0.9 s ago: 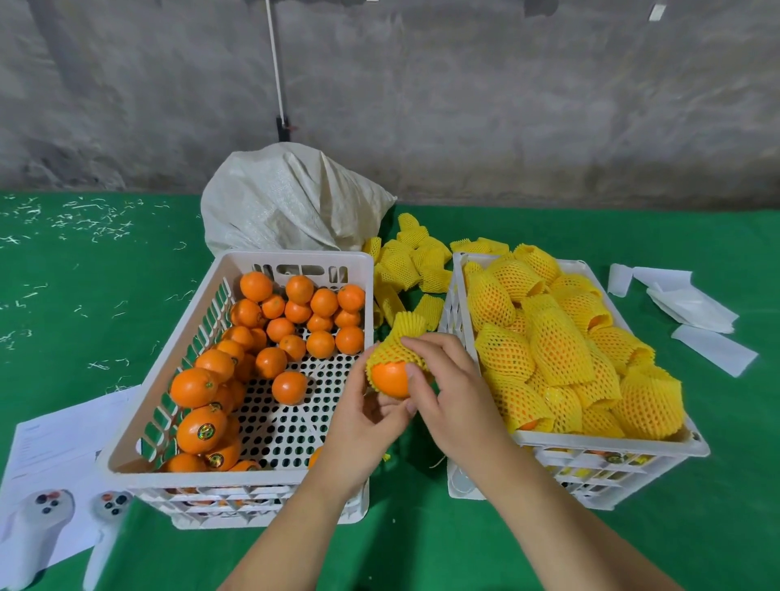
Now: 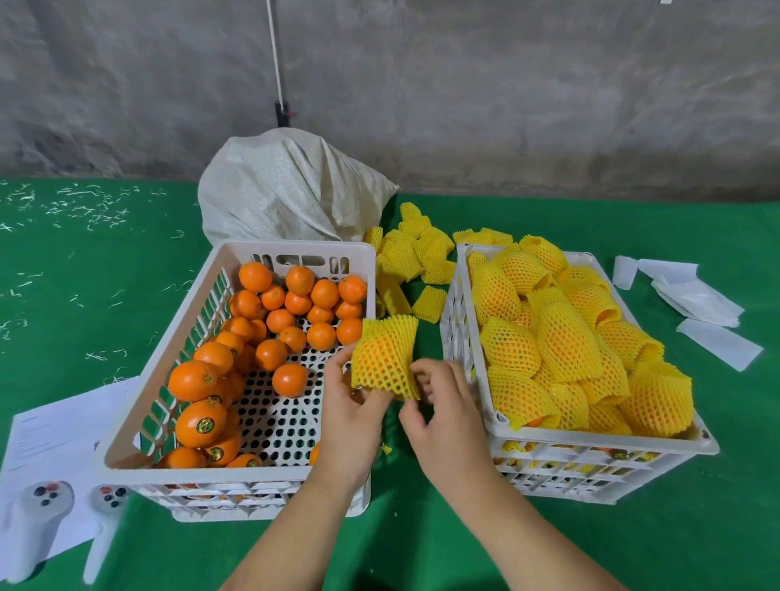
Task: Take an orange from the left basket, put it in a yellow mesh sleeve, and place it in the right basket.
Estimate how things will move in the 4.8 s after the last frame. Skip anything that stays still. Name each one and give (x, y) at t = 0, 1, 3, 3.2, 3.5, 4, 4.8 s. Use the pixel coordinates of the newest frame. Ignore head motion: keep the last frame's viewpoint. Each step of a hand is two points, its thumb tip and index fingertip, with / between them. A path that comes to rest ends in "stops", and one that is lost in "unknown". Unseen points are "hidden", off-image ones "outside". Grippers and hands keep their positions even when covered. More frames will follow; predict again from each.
orange: (384, 362) (448, 370) hidden hidden hidden (527, 304) (527, 304)
yellow mesh sleeve: (385, 353) (444, 366) hidden hidden hidden (523, 302) (523, 302)
orange: (289, 380) (289, 380) hidden (294, 394) (328, 343) (407, 372) (392, 386)
yellow mesh sleeve: (392, 296) (392, 296) hidden (389, 294) (385, 273) (412, 328) (426, 344)
left hand: (393, 385)/(364, 344) (415, 396)/(419, 376) (289, 393)/(307, 358) (304, 386)/(305, 361) (334, 322)/(319, 314) (389, 347)/(404, 346) (386, 368)/(377, 351)
right hand: (407, 399)/(411, 370) (455, 346)/(463, 335) unknown

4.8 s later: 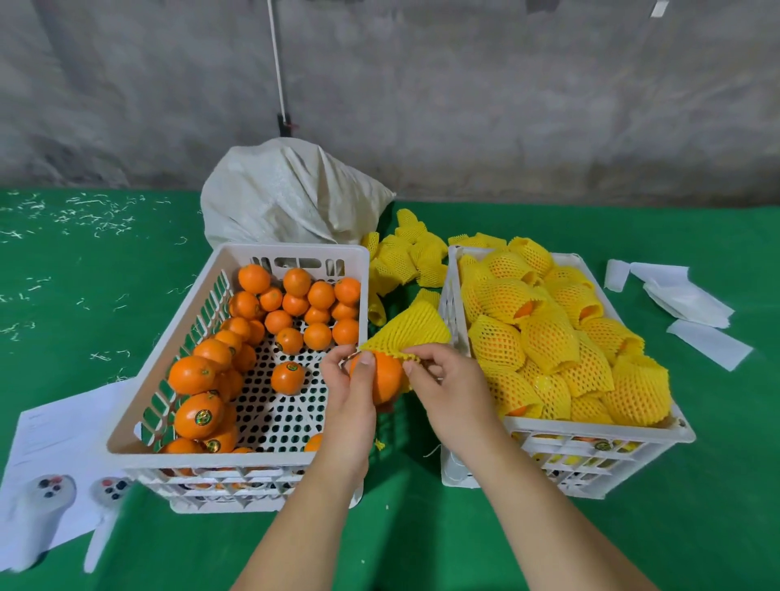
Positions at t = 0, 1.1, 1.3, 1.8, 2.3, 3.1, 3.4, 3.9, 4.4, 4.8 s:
orange: (379, 377) (394, 373) (383, 362) (377, 364) (370, 355) (425, 345) (577, 253) (540, 258) (594, 234) (567, 241)
yellow mesh sleeve: (408, 333) (395, 342) (388, 338) (379, 350) (373, 346) (425, 346) (580, 255) (542, 260) (595, 235) (568, 242)
left hand: (371, 355)/(364, 342) (408, 392)/(387, 353) (396, 369)/(376, 353) (393, 379)/(366, 343) (387, 380)/(358, 339) (384, 376)/(388, 344) (375, 368)/(382, 348) (369, 359)/(377, 348) (368, 357)/(373, 350) (373, 355)/(381, 343)
right hand: (409, 361)/(401, 350) (427, 358)/(409, 348) (413, 368)/(403, 345) (413, 366)/(402, 347) (400, 380)/(395, 357) (410, 347)/(448, 314) (558, 274)/(593, 238) (557, 240)/(562, 221) (581, 235)/(618, 217) (557, 243)/(580, 222)

